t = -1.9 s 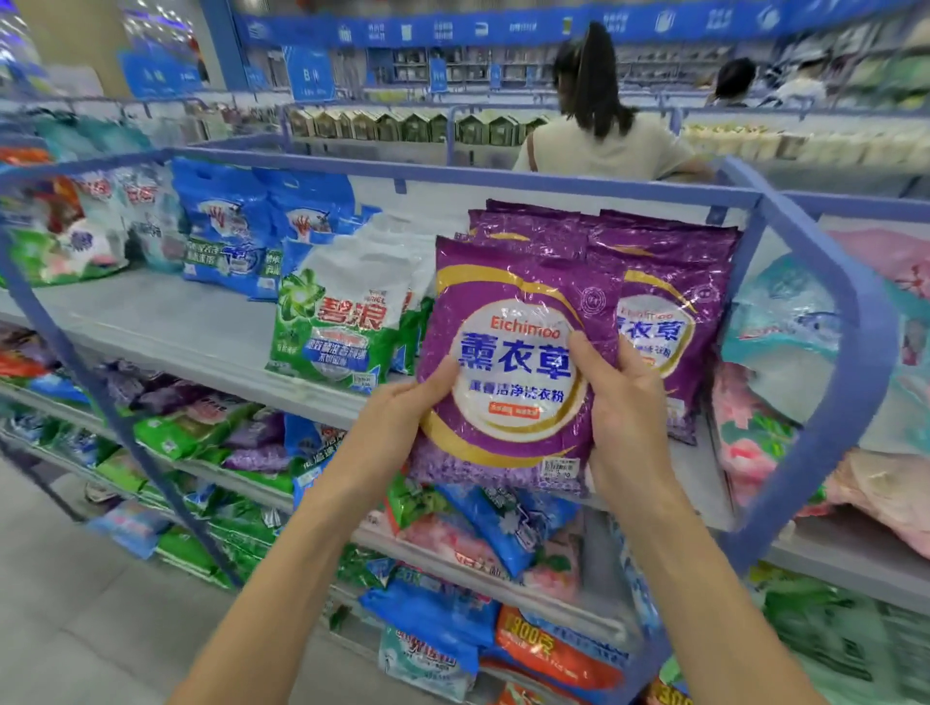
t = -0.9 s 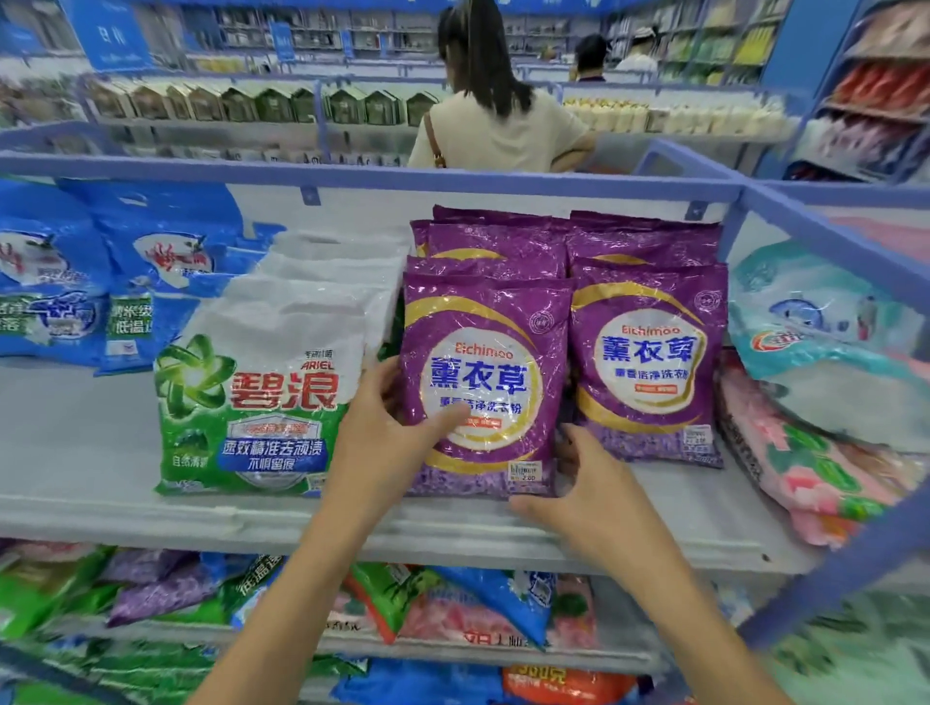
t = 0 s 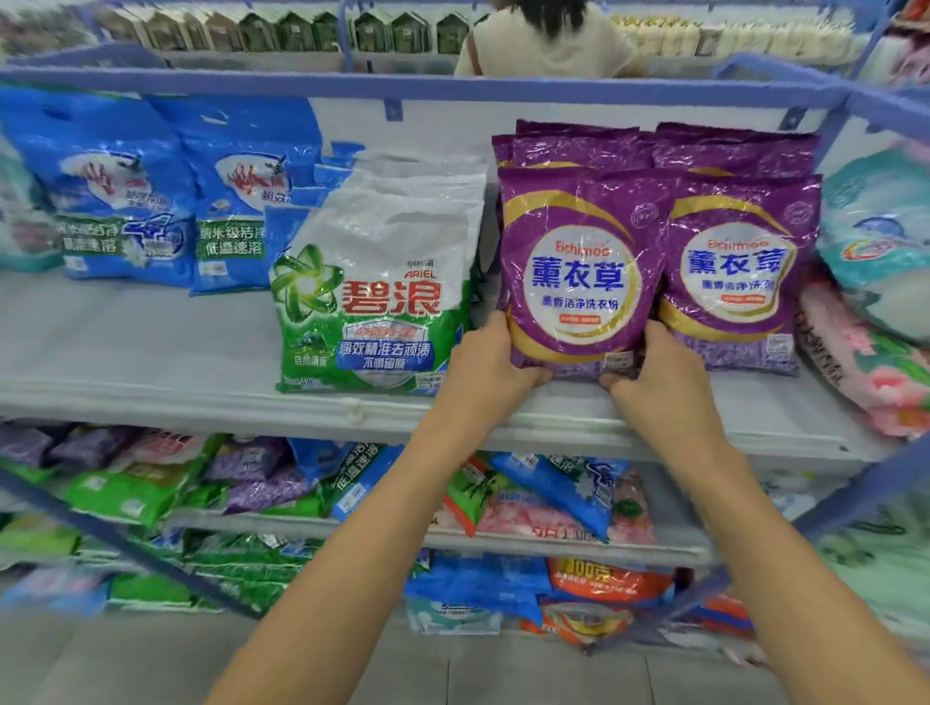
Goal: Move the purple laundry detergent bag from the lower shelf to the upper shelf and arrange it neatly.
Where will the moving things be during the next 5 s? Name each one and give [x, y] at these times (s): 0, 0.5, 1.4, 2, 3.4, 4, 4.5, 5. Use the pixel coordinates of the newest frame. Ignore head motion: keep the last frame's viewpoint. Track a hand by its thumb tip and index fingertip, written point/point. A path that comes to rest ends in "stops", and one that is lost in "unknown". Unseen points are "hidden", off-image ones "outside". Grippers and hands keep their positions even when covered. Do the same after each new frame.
purple lavender detergent bag: [577, 272] [560, 288] stops
purple lavender detergent bag: [247, 459] [247, 459] [247, 459] [234, 442] [177, 562] [571, 595] [761, 422] [758, 287]
left hand: [552, 377]/[517, 335] [466, 543]/[447, 483] outside/[94, 683] [212, 495]/[211, 468] [126, 555]/[157, 565] [495, 558]/[516, 523] [681, 386]/[677, 352] [698, 260]/[701, 251]
right hand: [605, 380]/[623, 347] [601, 524]/[615, 464] [271, 659]/[306, 601] [237, 440]/[275, 458] [233, 569]/[232, 555] [664, 576]/[633, 556] [846, 402]/[830, 388] [827, 269]/[806, 277]

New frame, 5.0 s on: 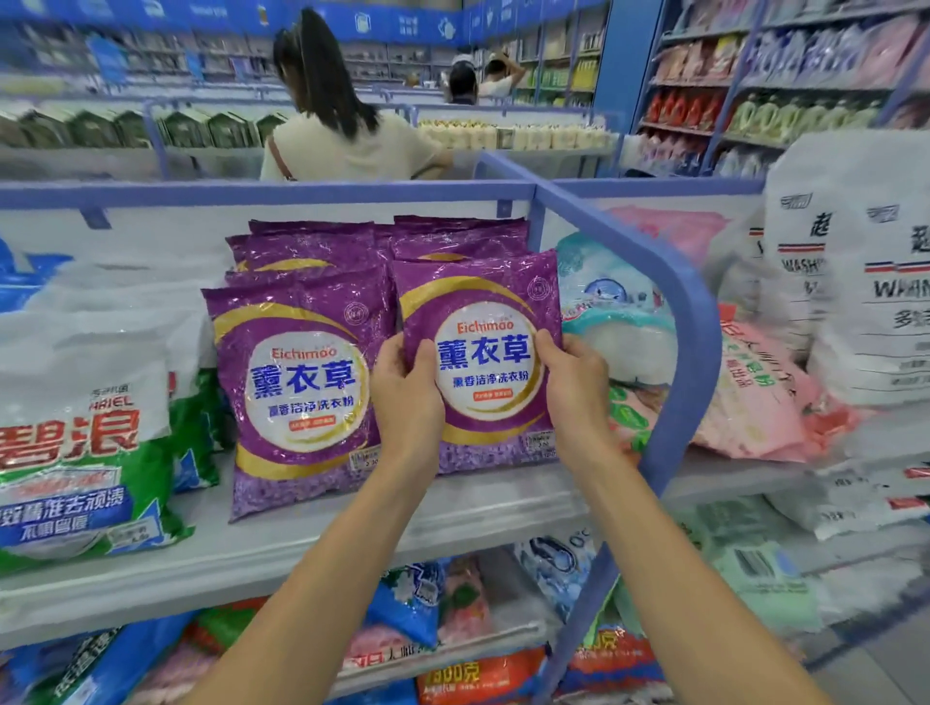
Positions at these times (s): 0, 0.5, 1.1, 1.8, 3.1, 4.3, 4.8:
left hand: [427, 342]/[431, 332] [484, 381]/[418, 335] [487, 452]/[422, 345] [423, 588]/[386, 527] outside outside outside
right hand: [538, 335]/[524, 344] [493, 470]/[542, 375] [500, 442]/[523, 382] [508, 538]/[517, 472] outside outside outside

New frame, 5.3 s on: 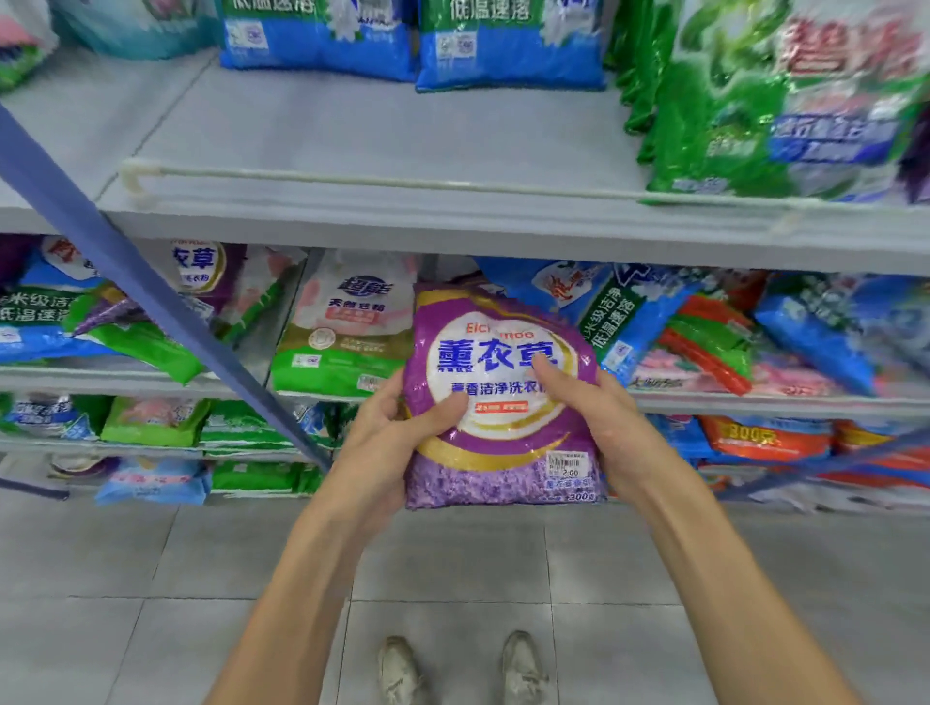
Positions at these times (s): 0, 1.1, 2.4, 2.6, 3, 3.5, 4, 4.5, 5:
purple lavender detergent bag: [497, 400] outside outside outside outside outside outside stops
left hand: [469, 411]/[463, 373] outside outside outside outside outside outside outside [595, 558]/[537, 510]
right hand: [525, 377]/[516, 359] outside outside outside outside outside outside outside [698, 498]/[684, 440]

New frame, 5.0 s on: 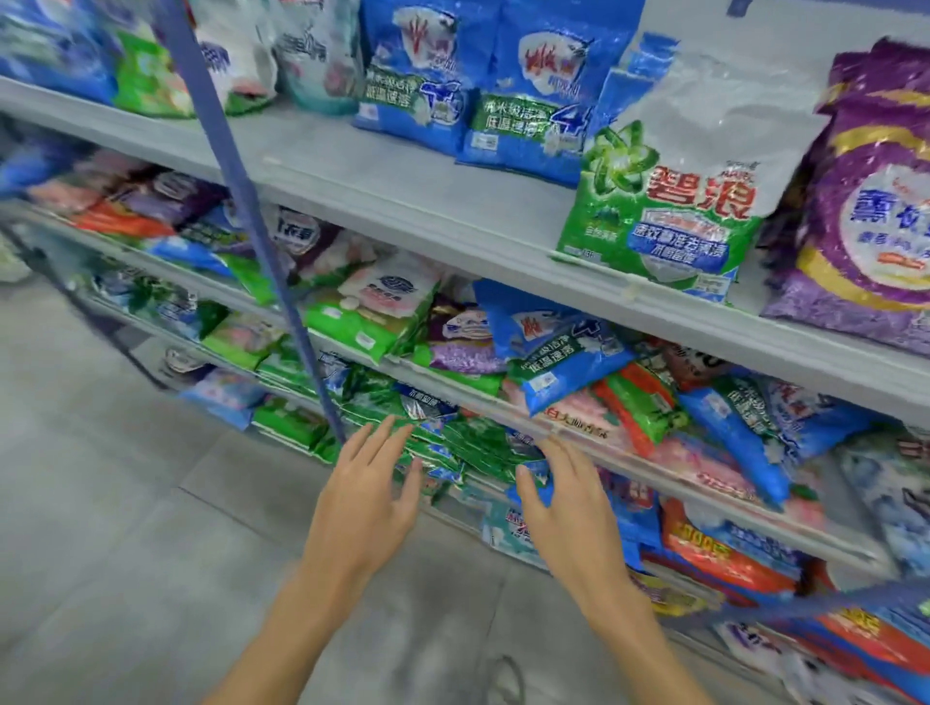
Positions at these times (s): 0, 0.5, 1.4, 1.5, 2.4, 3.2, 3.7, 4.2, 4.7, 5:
purple lavender detergent bag: [465, 342] [465, 342] [432, 370] [434, 376] [745, 432] outside outside outside outside outside
left hand: [419, 462]/[407, 431] [443, 348]/[421, 348] [417, 399]/[428, 370] [415, 407]/[426, 369] [719, 366]/[734, 377] outside [925, 149]/outside [916, 133]/[927, 170] outside/[929, 114] [904, 355]/[838, 248]
right hand: [522, 472]/[539, 437] [478, 379]/[491, 356] [432, 365]/[439, 367] [436, 374]/[441, 377] [817, 450]/[837, 416] outside outside outside outside outside

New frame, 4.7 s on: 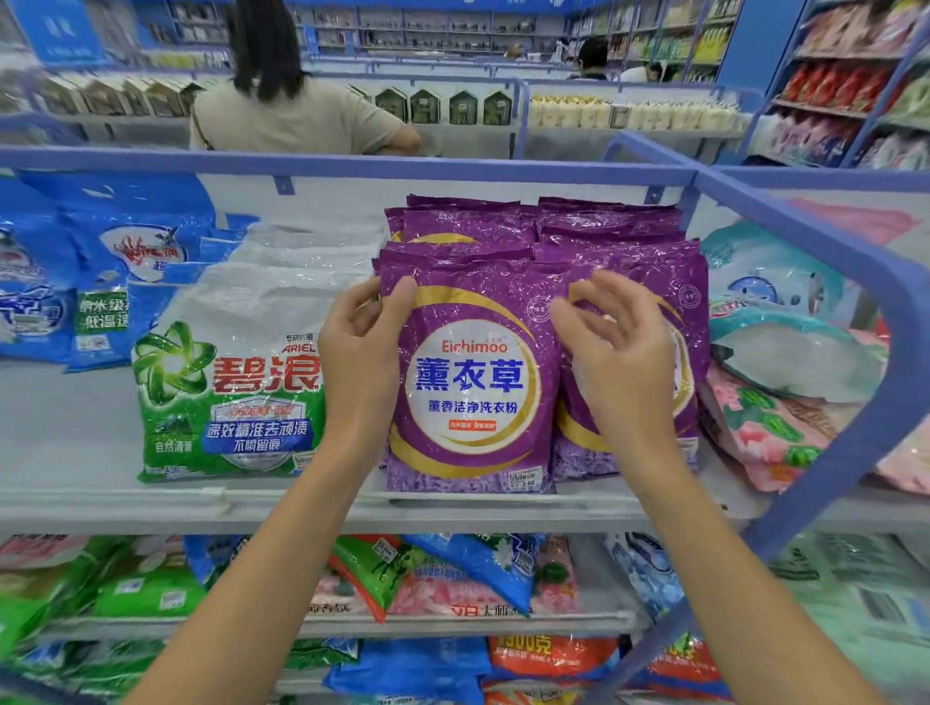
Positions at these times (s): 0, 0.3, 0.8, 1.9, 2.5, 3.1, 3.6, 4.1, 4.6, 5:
purple lavender detergent bag: [471, 378] [471, 371] [469, 354] [465, 371] stops
left hand: [410, 284]/[394, 279] [464, 493]/[404, 393] [450, 462]/[426, 395] [357, 574]/[342, 501] outside outside outside outside outside outside
right hand: [555, 307]/[582, 282] [479, 478]/[544, 395] [477, 449]/[526, 379] [495, 552]/[526, 483] outside/[251, 655] outside outside outside outside outside

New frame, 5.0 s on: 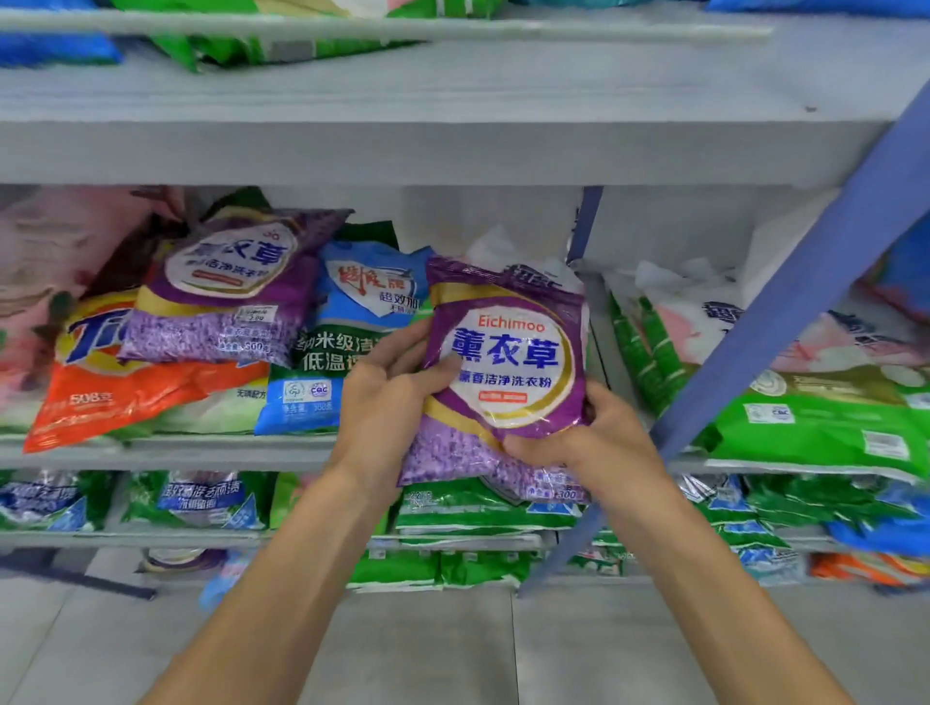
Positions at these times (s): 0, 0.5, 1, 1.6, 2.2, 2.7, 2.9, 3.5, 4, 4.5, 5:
purple lavender detergent bag: [501, 375] [534, 518] outside hidden hidden hidden hidden outside outside outside outside
left hand: [462, 364]/[439, 326] [503, 527]/[503, 475] unknown
right hand: [507, 450]/[530, 394] [598, 550]/[585, 467] unknown

